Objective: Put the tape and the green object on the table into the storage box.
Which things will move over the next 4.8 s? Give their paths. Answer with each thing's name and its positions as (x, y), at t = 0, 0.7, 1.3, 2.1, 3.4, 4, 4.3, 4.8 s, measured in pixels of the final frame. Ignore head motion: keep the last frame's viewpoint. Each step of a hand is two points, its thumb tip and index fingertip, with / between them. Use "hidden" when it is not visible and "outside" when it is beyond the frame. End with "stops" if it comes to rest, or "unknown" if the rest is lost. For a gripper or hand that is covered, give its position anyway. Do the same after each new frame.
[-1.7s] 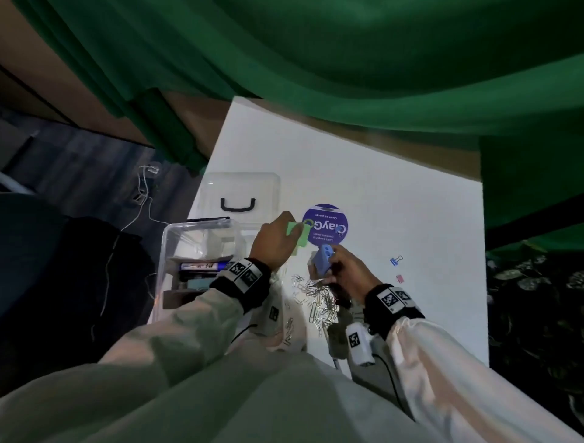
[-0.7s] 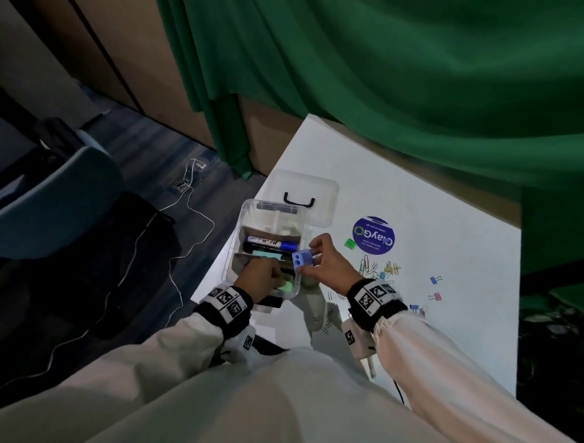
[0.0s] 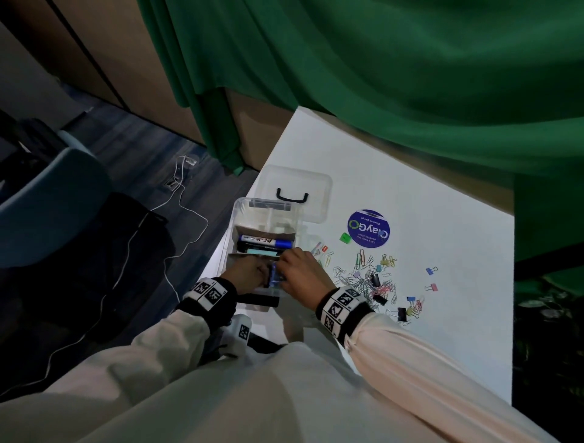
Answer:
roll of tape: hidden (307, 272) hidden hidden (253, 276) (248, 273) stops
small white and red box: (319, 249) (319, 249) (319, 249) (316, 253) (264, 276) (264, 280) stops
left hand: (261, 278)/(264, 284) (325, 288)/(330, 284) (324, 283)/(320, 284) (303, 313)/(307, 300) (252, 276)/(246, 263) (318, 254)/(325, 242) (316, 268)/(311, 261) (329, 258)/(329, 249)
right hand: (281, 284)/(281, 272) (318, 274)/(313, 266) (341, 275)/(332, 264) (315, 263)/(322, 244) (272, 273)/(263, 257) (345, 234)/(338, 230) (353, 251)/(345, 243) (340, 251)/(341, 243)

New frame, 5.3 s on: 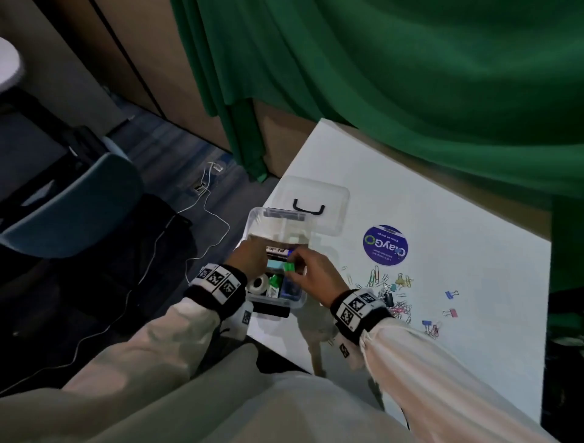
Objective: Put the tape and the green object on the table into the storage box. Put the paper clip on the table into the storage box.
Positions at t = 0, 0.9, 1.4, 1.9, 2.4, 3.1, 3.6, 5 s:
small green sharpener: (288, 267) (273, 290) stops
black binder clip: (416, 339) (416, 339) (416, 339) (416, 339) (414, 334) (316, 225) hidden hidden
black binder clip: (389, 299) (389, 299) hidden hidden hidden (297, 227) hidden hidden
black binder clip: hidden (394, 315) hidden hidden hidden (322, 224) hidden hidden
left hand: (261, 258)/(265, 256) (366, 293)/(379, 285) (384, 296)/(388, 289) (374, 293)/(370, 293) (375, 315)/(370, 305) (299, 238)/(298, 220) (359, 278)/(365, 258) (316, 242)/(317, 240)
right hand: (290, 273)/(290, 262) (396, 322)/(395, 312) (408, 324)/(409, 314) (428, 325)/(437, 335) (404, 333)/(418, 336) (309, 234)/(308, 220) (397, 284)/(392, 278) (348, 249)/(350, 249)

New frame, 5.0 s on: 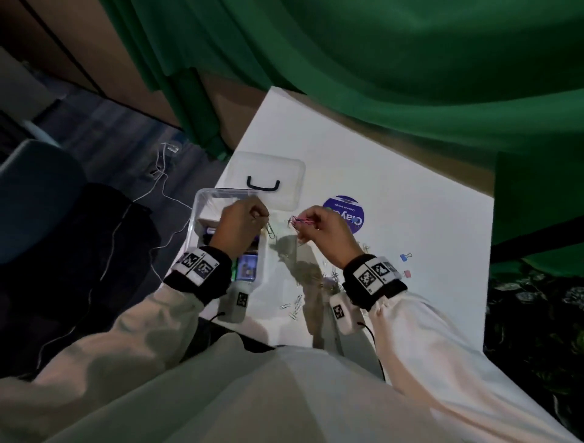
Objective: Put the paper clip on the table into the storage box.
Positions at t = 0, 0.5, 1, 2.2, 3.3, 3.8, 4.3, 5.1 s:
left hand: (264, 221)/(265, 219) (206, 202)/(213, 196) (319, 246)/(321, 245) (324, 276)/(329, 273) (354, 295)/(352, 287) (355, 291)/(354, 287) (257, 199)/(258, 198) (332, 251)/(337, 251)
right hand: (297, 225)/(299, 224) (226, 212)/(223, 201) (360, 246)/(358, 239) (393, 282)/(391, 275) (368, 310)/(369, 309) (379, 304)/(384, 305) (277, 205)/(273, 204) (406, 265)/(405, 258)

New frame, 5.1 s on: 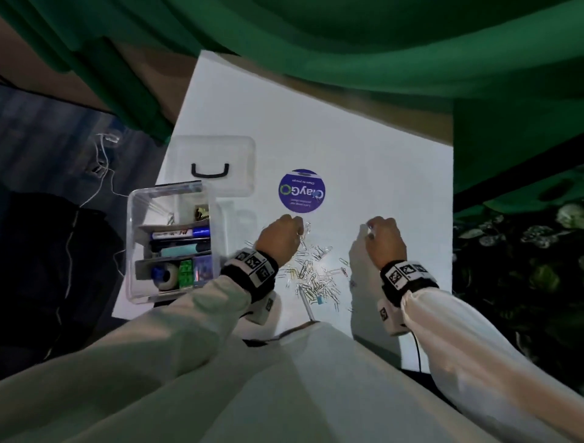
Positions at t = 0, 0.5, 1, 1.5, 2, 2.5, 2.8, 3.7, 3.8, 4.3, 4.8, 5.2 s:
blue binder clip: (370, 224) (370, 224) hidden hidden hidden (353, 260) (317, 231) hidden hidden hidden hidden hidden
teal binder clip: (319, 300) hidden hidden hidden hidden hidden hidden hidden hidden hidden (265, 232) hidden
left hand: (293, 234)/(298, 232) (324, 268)/(324, 253) (313, 254)/(315, 247) (328, 243)/(325, 236) (315, 199)/(315, 197) (319, 215)/(317, 214) (291, 200)/(289, 202) (243, 231)/(251, 226) (272, 257)/(271, 245) (259, 295)/(267, 259) (263, 289)/(265, 258) (275, 280)/(268, 244)
right hand: (372, 233)/(370, 226) (383, 248)/(381, 247) (363, 232)/(366, 224) (369, 263)/(367, 261) (369, 268)/(363, 265) (361, 261)/(356, 259) (323, 231)/(317, 227) (288, 252)/(285, 250) (306, 279)/(305, 275) (321, 299)/(319, 298) (267, 242)/(264, 233) (235, 214)/(235, 202)

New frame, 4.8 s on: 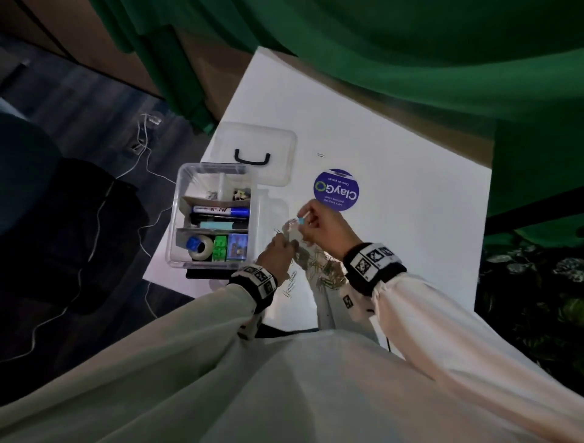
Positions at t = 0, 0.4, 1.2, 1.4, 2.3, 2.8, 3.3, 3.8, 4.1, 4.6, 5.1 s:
thin white pen: (331, 310) (331, 310) (331, 310) (331, 310) (331, 310) (331, 310) hidden hidden hidden (328, 301) (288, 227)
left hand: (287, 276)/(293, 247) (300, 269)/(298, 235) (328, 184)/(327, 160) (332, 182)/(327, 154) (300, 279)/(318, 242) (314, 253)/(316, 252) (278, 207)/(282, 208) (181, 185)/(190, 178) (216, 191)/(224, 180) (291, 290)/(297, 263) (291, 263)/(294, 259)
right hand: (304, 229)/(302, 220) (277, 198)/(278, 188) (363, 287)/(360, 269) (365, 303)/(371, 272) (337, 287)/(338, 267) (356, 275)/(348, 273) (308, 212)/(306, 208) (207, 185)/(201, 182) (249, 187)/(244, 177) (325, 305)/(332, 301) (294, 234)/(296, 231)

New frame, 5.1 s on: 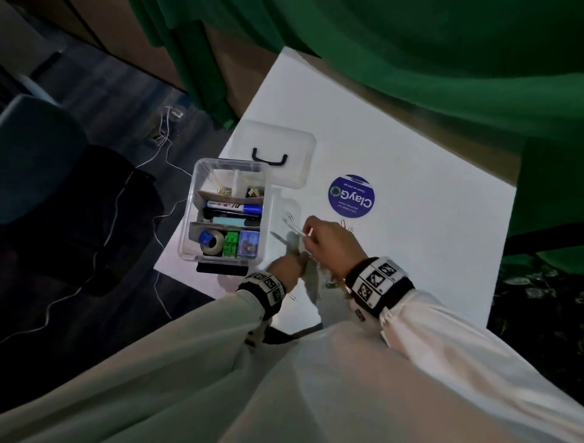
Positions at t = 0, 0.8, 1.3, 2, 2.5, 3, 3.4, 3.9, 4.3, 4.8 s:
thin white pen: (299, 230) (231, 214) stops
bunch of colored paper clips: (337, 275) (337, 275) (337, 275) (337, 275) (335, 276) (332, 273) (336, 253) (221, 164) (223, 176) (225, 190)
left hand: (300, 267)/(303, 262) (307, 253)/(310, 229) (313, 258)/(316, 234) (281, 285)/(292, 264) (322, 284)/(327, 250) (320, 269)/(323, 271) (321, 256)/(323, 254) (210, 175)/(208, 172) (211, 176)/(222, 172) (304, 273)/(312, 249)
right hand: (306, 238)/(307, 236) (337, 240)/(342, 228) (366, 289)/(364, 269) (382, 322)/(379, 316) (345, 290)/(354, 273) (348, 282)/(345, 277) (361, 252)/(360, 253) (237, 171)/(236, 172) (256, 177)/(247, 171) (348, 266)/(355, 253)

